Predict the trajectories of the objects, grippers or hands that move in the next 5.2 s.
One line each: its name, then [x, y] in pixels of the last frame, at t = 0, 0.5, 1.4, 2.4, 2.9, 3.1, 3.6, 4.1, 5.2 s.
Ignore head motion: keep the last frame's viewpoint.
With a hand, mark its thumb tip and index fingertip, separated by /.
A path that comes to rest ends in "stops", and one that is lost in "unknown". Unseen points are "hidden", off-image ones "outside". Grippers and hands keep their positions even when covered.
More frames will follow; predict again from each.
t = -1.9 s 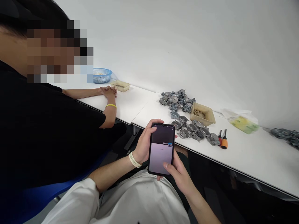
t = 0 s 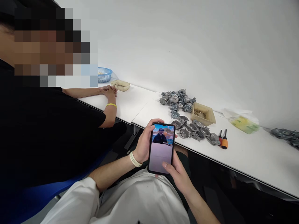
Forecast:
black smartphone: [162, 149] [163, 150] [169, 151] [166, 150] [166, 151] [166, 150] [166, 151] [166, 150] [168, 150]
left hand: [155, 125]/[162, 122] [156, 124]/[163, 121] [161, 128]/[166, 117] [161, 124]/[165, 121] [160, 124]/[165, 122] [157, 122]/[165, 122] [159, 121]/[165, 122] [161, 124]/[166, 122] [163, 128]/[167, 118]
right hand: [163, 159]/[162, 142] [166, 163]/[167, 139] [172, 168]/[170, 143] [169, 166]/[166, 142] [168, 165]/[168, 140] [168, 165]/[168, 139] [168, 165]/[169, 139] [168, 164]/[169, 139] [171, 164]/[170, 140]

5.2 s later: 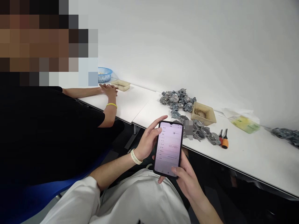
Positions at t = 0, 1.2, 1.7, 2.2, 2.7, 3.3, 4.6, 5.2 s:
black smartphone: [168, 149] [186, 148] [186, 148] [185, 148] [186, 148] [185, 149] [183, 151] [183, 150]
left hand: [163, 128]/[167, 117] [173, 174]/[187, 140] [174, 174]/[187, 140] [176, 175]/[188, 140] [174, 175]/[188, 141] [175, 173]/[187, 138] [170, 177]/[188, 142] [169, 176]/[186, 141]
right hand: [172, 163]/[170, 139] [188, 163]/[186, 138] [188, 162]/[186, 138] [188, 162]/[187, 138] [188, 162]/[187, 138] [188, 163]/[186, 139] [184, 165]/[184, 140] [184, 162]/[185, 140]

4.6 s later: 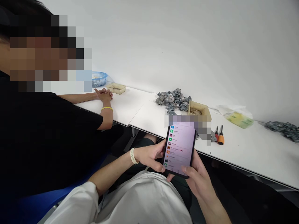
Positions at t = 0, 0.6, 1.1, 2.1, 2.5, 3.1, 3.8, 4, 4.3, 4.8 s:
right hand: [181, 163]/[180, 138] [181, 160]/[181, 138] [181, 157]/[181, 138] [180, 158]/[181, 138] [180, 156]/[182, 136] [180, 155]/[182, 136] [180, 155]/[182, 137] [181, 155]/[182, 136] [180, 157]/[183, 135] [186, 150]/[182, 135]

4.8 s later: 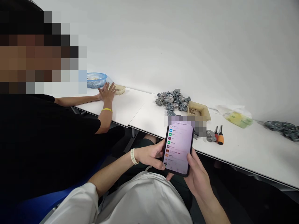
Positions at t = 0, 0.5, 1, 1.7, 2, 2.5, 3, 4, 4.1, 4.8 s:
black smartphone: [178, 147] [178, 148] [179, 148] [179, 148] [178, 148] [177, 146] [177, 146] [176, 145] [175, 144] [166, 147]
left hand: [167, 172]/[181, 140] [167, 173]/[180, 140] [167, 173]/[180, 139] [167, 172]/[180, 140] [167, 171]/[180, 139] [166, 170]/[181, 139] [166, 171]/[178, 142] [164, 145]/[176, 138] [162, 141]/[176, 138] [153, 132]/[177, 142]
right hand: [185, 151]/[181, 136] [178, 157]/[181, 136] [182, 153]/[181, 136] [179, 158]/[180, 137] [179, 158]/[181, 136] [179, 165]/[178, 136] [180, 163]/[180, 136] [177, 169]/[175, 138] [176, 171]/[174, 139] [179, 154]/[169, 139]

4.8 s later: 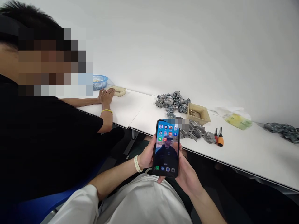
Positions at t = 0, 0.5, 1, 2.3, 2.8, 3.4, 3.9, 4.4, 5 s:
black smartphone: [166, 148] [167, 150] [168, 149] [199, 146] [196, 142] [191, 142] [191, 142] [190, 141] [190, 145]
left hand: [154, 133]/[177, 143] [155, 134]/[180, 143] [157, 137]/[182, 145] [177, 163]/[187, 147] [174, 151]/[181, 138] [175, 151]/[181, 138] [176, 152]/[182, 140] [179, 158]/[185, 145] [179, 162]/[185, 145]
right hand: [179, 154]/[169, 140] [181, 155]/[171, 142] [184, 154]/[168, 144] [210, 148]/[185, 144] [206, 149]/[189, 142] [202, 151]/[186, 142] [202, 149]/[186, 142] [203, 149]/[199, 162] [204, 147]/[203, 161]

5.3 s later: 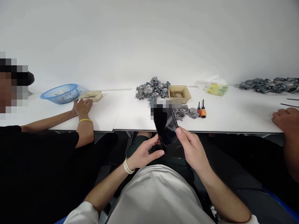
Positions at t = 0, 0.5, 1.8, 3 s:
black smartphone: [167, 131] [167, 130] [168, 129] [161, 129]
left hand: [163, 152]/[165, 132] [164, 153]/[167, 134] [154, 159]/[162, 138] [153, 148]/[159, 138]
right hand: [176, 128]/[181, 142] [177, 128]/[180, 142] [179, 127]/[162, 127] [171, 128]/[159, 127]

